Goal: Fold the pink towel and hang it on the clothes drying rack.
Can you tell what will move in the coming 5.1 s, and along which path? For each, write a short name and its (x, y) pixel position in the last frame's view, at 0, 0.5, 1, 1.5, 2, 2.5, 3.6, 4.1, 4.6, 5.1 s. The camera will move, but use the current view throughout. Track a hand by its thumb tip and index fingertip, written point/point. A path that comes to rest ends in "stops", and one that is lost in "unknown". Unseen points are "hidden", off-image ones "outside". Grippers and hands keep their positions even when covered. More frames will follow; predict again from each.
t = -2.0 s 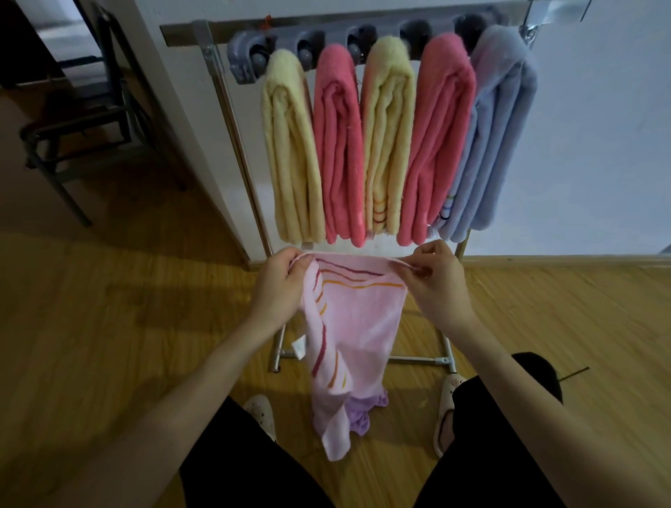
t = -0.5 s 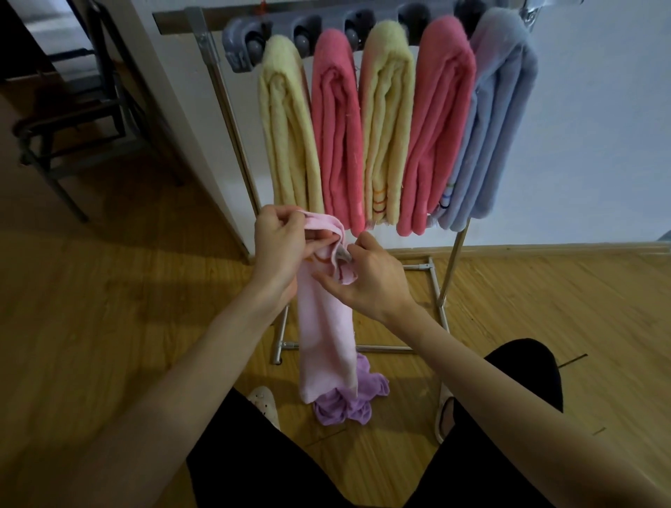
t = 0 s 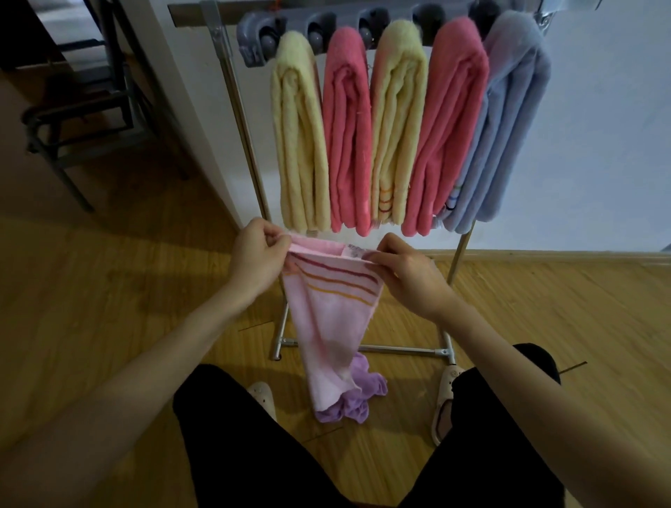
light pink striped towel: (331, 312) (342, 289) (356, 304) (369, 306) (358, 307) (370, 292) (343, 296) (361, 280) (321, 297) (331, 284)
left hand: (282, 234)/(283, 236) (283, 210)/(298, 213) (323, 263)/(358, 257) (347, 265)/(344, 266) (366, 227)/(356, 227) (367, 201)/(354, 206) (337, 321)/(332, 309) (339, 306)/(334, 315) (356, 267)/(337, 272) (352, 238)/(344, 248)
right hand: (370, 263)/(365, 255) (383, 216)/(374, 212) (391, 209)/(379, 202) (388, 217)/(379, 211) (383, 216)/(387, 214) (397, 206)/(393, 198) (360, 203)/(369, 188) (437, 203)/(448, 198) (377, 319)/(378, 292) (348, 274)/(342, 268)

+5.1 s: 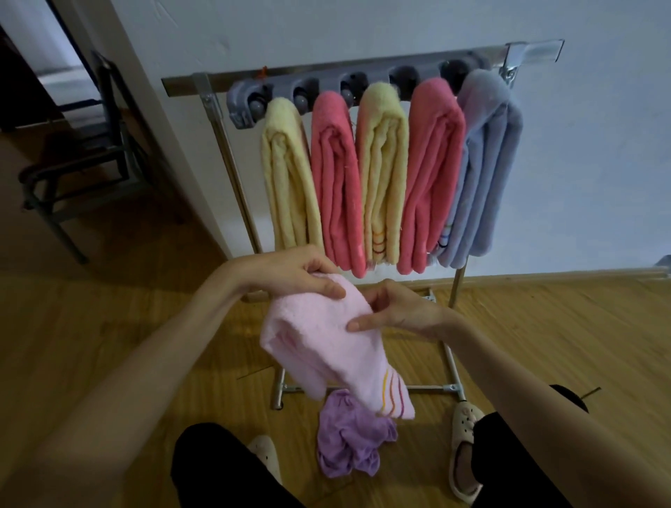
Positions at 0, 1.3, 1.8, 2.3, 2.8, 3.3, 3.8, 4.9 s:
light pink striped towel: (330, 340) (235, 193) (220, 150) (233, 196) (247, 192) (254, 186) (243, 185) (256, 233)
left hand: (348, 292)/(341, 302) (193, 137)/(197, 110) (169, 111)/(175, 69) (207, 159)/(217, 122) (234, 200)/(236, 178) (267, 240)/(258, 230) (234, 243)/(229, 243) (271, 298)/(271, 296)
right hand: (346, 328)/(340, 320) (251, 145)/(226, 118) (238, 119)/(226, 70) (254, 150)/(242, 111) (260, 172)/(261, 137) (274, 219)/(280, 216) (264, 236)/(267, 231) (306, 297)/(299, 283)

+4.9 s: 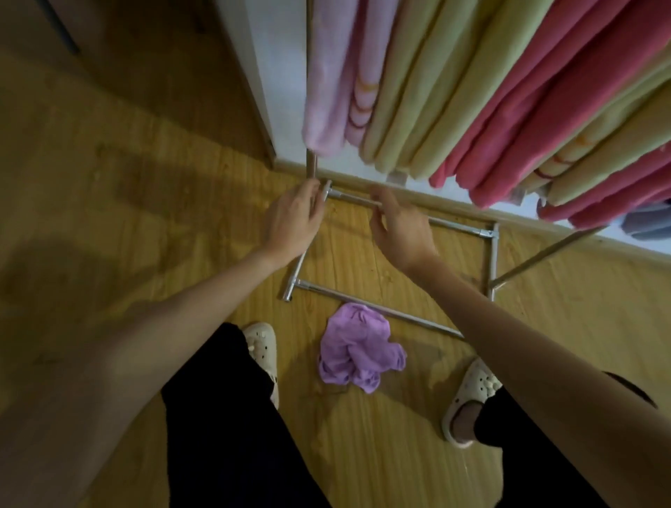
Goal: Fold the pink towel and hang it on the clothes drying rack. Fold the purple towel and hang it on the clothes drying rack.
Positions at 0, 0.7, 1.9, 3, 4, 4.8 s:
purple towel: (358, 348) (361, 340) (362, 340) outside hidden hidden
left hand: (324, 194)/(322, 189) (345, 327)/(344, 316) (362, 312)/(364, 317) (395, 304)/(406, 320) (467, 293)/(468, 305) (502, 162)/(556, 191)
right hand: (378, 210)/(373, 183) (390, 353)/(390, 338) (385, 347)/(389, 352) (539, 290)/(526, 287) outside outside/(661, 388)

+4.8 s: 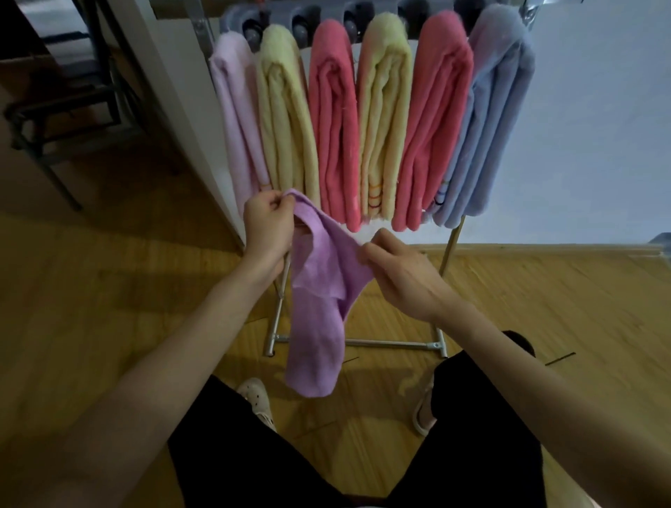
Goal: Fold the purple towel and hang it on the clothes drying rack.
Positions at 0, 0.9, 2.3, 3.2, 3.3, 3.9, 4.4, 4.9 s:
purple towel: (320, 288) (328, 281) (357, 291) (365, 288) (363, 288) (357, 292) (363, 277) (359, 265)
left hand: (289, 201)/(302, 204) (293, 184)/(306, 189) (318, 237)/(375, 229) (350, 237)/(339, 239) (356, 229)/(344, 226) (371, 192)/(352, 197) (365, 172)/(349, 184) (343, 189)/(333, 167)
right hand: (373, 262)/(364, 260) (342, 259)/(356, 269) (400, 191)/(397, 194) (386, 201)/(383, 196) (387, 196)/(385, 194) (392, 190)/(382, 180) (388, 201)/(380, 175) (388, 180)/(388, 175)

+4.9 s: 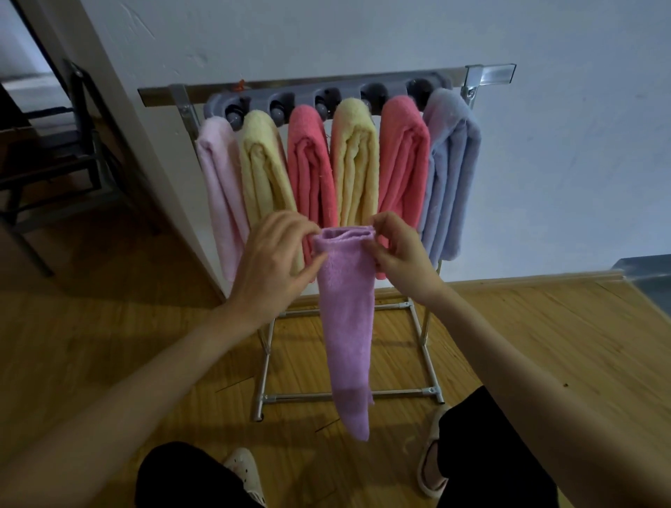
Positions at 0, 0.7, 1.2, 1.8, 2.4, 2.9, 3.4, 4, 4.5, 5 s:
purple towel: (347, 323) (346, 327) (331, 352) (296, 360) (293, 320) (244, 269) (215, 145) (220, 168) (241, 196) (251, 194)
left hand: (326, 252)/(315, 232) (340, 373)/(339, 359) (324, 314)/(312, 324) (328, 310)/(303, 316) (246, 307)/(260, 298) (200, 291)/(226, 267) (120, 129)/(136, 86) (164, 137)/(178, 111) (204, 208)/(200, 191) (199, 220)/(196, 224)
right hand: (367, 239)/(367, 234) (382, 240)/(383, 238) (405, 328)/(411, 331) (330, 337)/(315, 325) (331, 295)/(317, 274) (280, 253)/(260, 254) (229, 104)/(219, 94) (205, 134)/(228, 108) (257, 180)/(235, 144) (268, 191)/(263, 173)

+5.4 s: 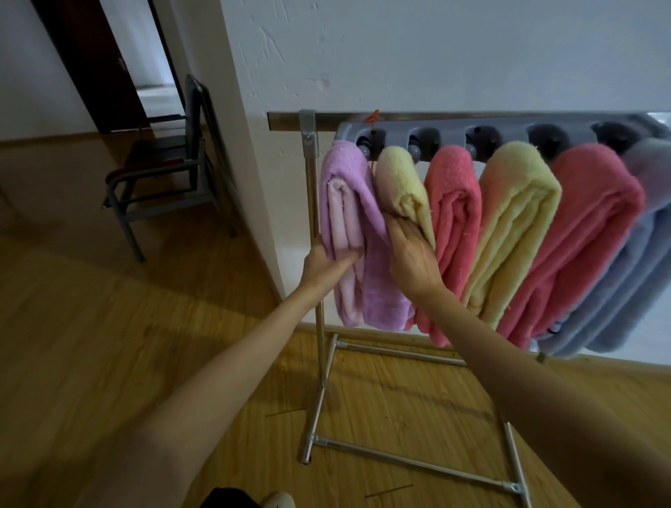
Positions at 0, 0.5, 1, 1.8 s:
light pink striped towel: (346, 246) (326, 245) (304, 233) (335, 248)
purple towel: (370, 236) (356, 229) (332, 227) (351, 235)
left hand: (361, 247)/(341, 235) (311, 246)/(302, 243) (284, 232)/(279, 229) (339, 314)/(332, 287)
right hand: (394, 243)/(385, 215) (373, 257)/(372, 245) (343, 248)/(354, 232) (361, 279)/(364, 236)

